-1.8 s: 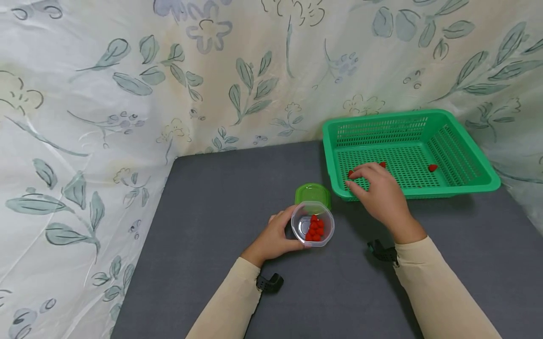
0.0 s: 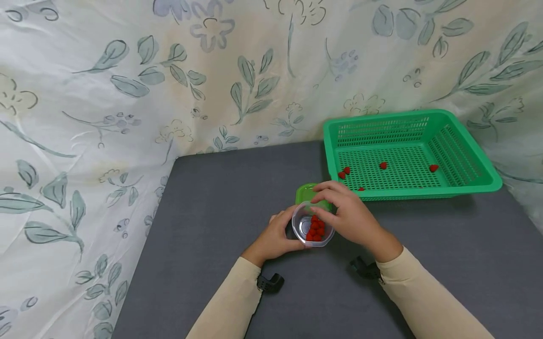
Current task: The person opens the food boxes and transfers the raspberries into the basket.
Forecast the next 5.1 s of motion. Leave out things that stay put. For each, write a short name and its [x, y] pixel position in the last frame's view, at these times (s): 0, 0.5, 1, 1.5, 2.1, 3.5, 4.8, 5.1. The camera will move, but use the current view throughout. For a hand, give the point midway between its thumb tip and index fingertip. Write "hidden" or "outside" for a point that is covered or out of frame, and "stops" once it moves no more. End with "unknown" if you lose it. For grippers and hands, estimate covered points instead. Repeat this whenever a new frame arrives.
red raspberry: hidden hidden hidden hidden hidden [306, 216] [313, 201] [320, 194]
right hand: [315, 209] [310, 222] [312, 224] [318, 228] [319, 229] [311, 220] [319, 206] [326, 199]

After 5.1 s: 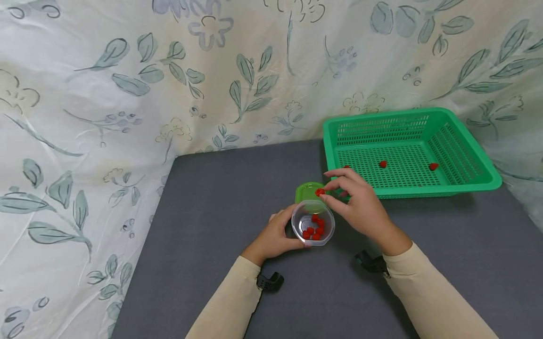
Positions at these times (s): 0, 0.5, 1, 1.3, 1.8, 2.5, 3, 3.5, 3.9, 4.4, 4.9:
red raspberry: [320, 192] [330, 184] [336, 185] [326, 202] hidden hidden hidden [352, 216] stops
red raspberry: hidden hidden hidden hidden hidden hidden hidden hidden [309, 217] [308, 210] [311, 201]
right hand: [326, 197] [337, 188] [346, 184] [334, 185] [325, 196] [308, 218] [310, 229] [311, 230] [311, 223] [309, 214] [313, 204]

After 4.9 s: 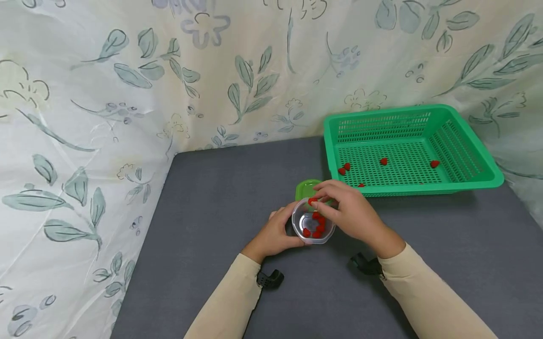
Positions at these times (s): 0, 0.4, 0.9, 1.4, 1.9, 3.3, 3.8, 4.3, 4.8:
red raspberry: [354, 216] [354, 216] [354, 216] [354, 216] [354, 216] [350, 215] [338, 216] [341, 197] [355, 179]
red raspberry: [312, 201] [318, 195] [340, 177] hidden hidden [369, 185] [369, 185] hidden hidden
right hand: [315, 204] [321, 199] [343, 182] [347, 182] [342, 186] [353, 219] [342, 222] [346, 203] [359, 184]

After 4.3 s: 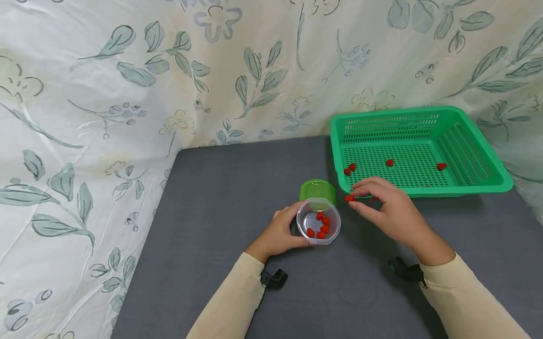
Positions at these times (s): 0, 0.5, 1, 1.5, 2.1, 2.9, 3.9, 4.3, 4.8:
red raspberry: [350, 199] [364, 181] [355, 169] [368, 157] stops
red raspberry: [311, 233] [311, 233] [311, 233] [311, 233] [311, 233] [310, 230] [309, 217] [314, 205] [330, 189]
right hand: [354, 204] [367, 186] [367, 186] [353, 199] [319, 226] [314, 235] [313, 221] [317, 210] [336, 195]

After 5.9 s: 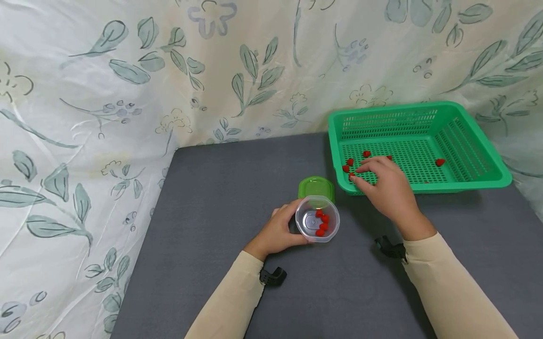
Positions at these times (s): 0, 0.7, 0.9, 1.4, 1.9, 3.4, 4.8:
red raspberry: [319, 214] [319, 214] [319, 214] [319, 214] [319, 214] [315, 214] [348, 178]
right hand: [358, 178] [335, 196] [327, 204] [317, 219] [320, 217] [319, 216] [352, 182]

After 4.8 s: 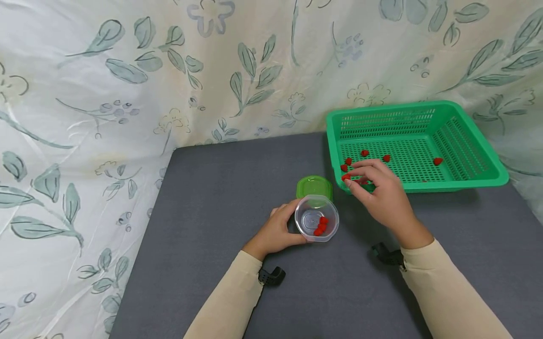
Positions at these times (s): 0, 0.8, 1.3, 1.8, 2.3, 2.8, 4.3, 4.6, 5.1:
red raspberry: [346, 177] [356, 166] stops
red raspberry: [324, 220] [324, 220] [324, 220] [324, 220] [323, 218] [322, 216] [318, 210] [318, 210] [320, 205]
right hand: [351, 182] [360, 176] [338, 195] [321, 216] [321, 219] [324, 222] [320, 218] [319, 217] [322, 212]

